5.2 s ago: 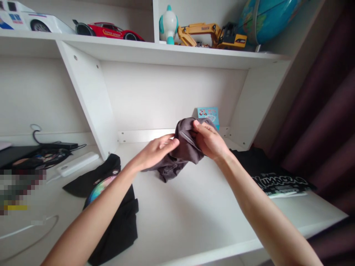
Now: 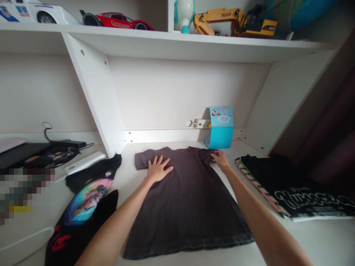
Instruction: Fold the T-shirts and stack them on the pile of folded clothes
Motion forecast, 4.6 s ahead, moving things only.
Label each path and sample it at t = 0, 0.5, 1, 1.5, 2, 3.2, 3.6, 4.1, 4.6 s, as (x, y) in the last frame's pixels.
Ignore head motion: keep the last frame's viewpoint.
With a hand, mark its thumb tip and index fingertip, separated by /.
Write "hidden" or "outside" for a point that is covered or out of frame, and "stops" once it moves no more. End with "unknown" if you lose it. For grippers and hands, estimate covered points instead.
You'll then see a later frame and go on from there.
gray T-shirt with orange CHINA print: (184, 198) (188, 197) (183, 199) (187, 196) (198, 196) (199, 199) (197, 199) (195, 199) (194, 202)
right hand: (209, 154)/(210, 153) (217, 156)/(218, 151) (176, 186)/(178, 172) outside/(130, 251) (192, 218)/(184, 222) (212, 170)/(211, 166) unknown

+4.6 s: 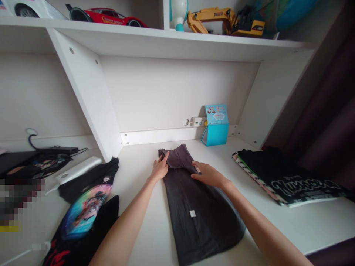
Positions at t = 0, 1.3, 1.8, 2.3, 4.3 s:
gray T-shirt with orange CHINA print: (197, 199) (194, 198) (187, 192) (187, 192) hidden
left hand: (165, 164)/(168, 151) (164, 164)/(168, 153) (166, 164)/(168, 152) (172, 162)/(169, 156) unknown
right hand: (193, 176)/(192, 167) (189, 156)/(187, 153) (188, 151)/(190, 149) (181, 153)/(182, 149) unknown

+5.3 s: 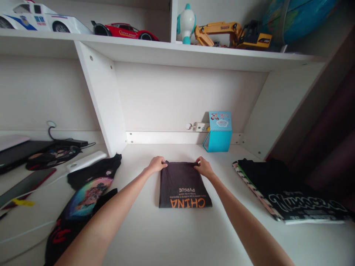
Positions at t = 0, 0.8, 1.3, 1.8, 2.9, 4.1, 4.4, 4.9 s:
gray T-shirt with orange CHINA print: (184, 185) (187, 186) (184, 189) (182, 200) (193, 196) (290, 193) stops
black T-shirt with colorful round print: (88, 198) (88, 198) (88, 198) (88, 198) (88, 198) (88, 198) (112, 181) (160, 148)
left hand: (167, 165)/(165, 165) (159, 188)/(163, 191) (192, 217)/(193, 203) (176, 175)/(180, 173) (178, 196)/(172, 180) (167, 184)/(169, 177) unknown
right hand: (194, 165)/(196, 163) (218, 208)/(207, 202) (201, 184)/(195, 182) (188, 208)/(181, 198) (208, 189)/(206, 185) (275, 185)/(269, 180) (236, 178)/(234, 169) (213, 174)/(210, 167)

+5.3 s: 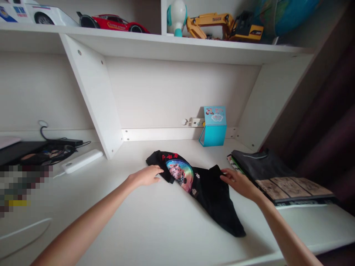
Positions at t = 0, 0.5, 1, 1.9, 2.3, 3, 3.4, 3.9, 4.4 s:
black T-shirt with colorful round print: (191, 181) (196, 196) (209, 188) (215, 196) (212, 191) (205, 200) (189, 149) (181, 195) (162, 190)
left hand: (160, 179)/(167, 174) (201, 179)/(202, 167) (178, 176)/(178, 177) (180, 182)/(185, 174) (203, 208)/(207, 176) (155, 143)/(160, 143) (123, 169)/(145, 154) (169, 173)/(173, 168) (147, 163)/(145, 162)
right hand: (221, 176)/(219, 173) (203, 172)/(202, 174) (228, 155)/(228, 153) (196, 192)/(195, 182) (201, 203)/(202, 197) (239, 130)/(247, 131) (246, 161)/(248, 159) (217, 170)/(215, 171) (198, 174)/(193, 173)

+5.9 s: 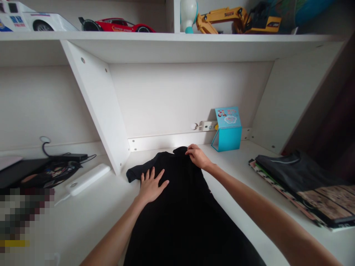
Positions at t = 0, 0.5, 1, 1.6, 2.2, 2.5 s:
black T-shirt with colorful round print: (180, 211) (182, 212) (192, 212) stops
left hand: (168, 181)/(163, 169) (168, 181)/(163, 169) (169, 182)/(164, 170) (145, 172)/(143, 168) unknown
right hand: (191, 153)/(185, 155) (213, 149)/(215, 145) (189, 167)/(190, 158) (201, 181)/(201, 168) (193, 166)/(190, 161) (187, 161)/(187, 155)

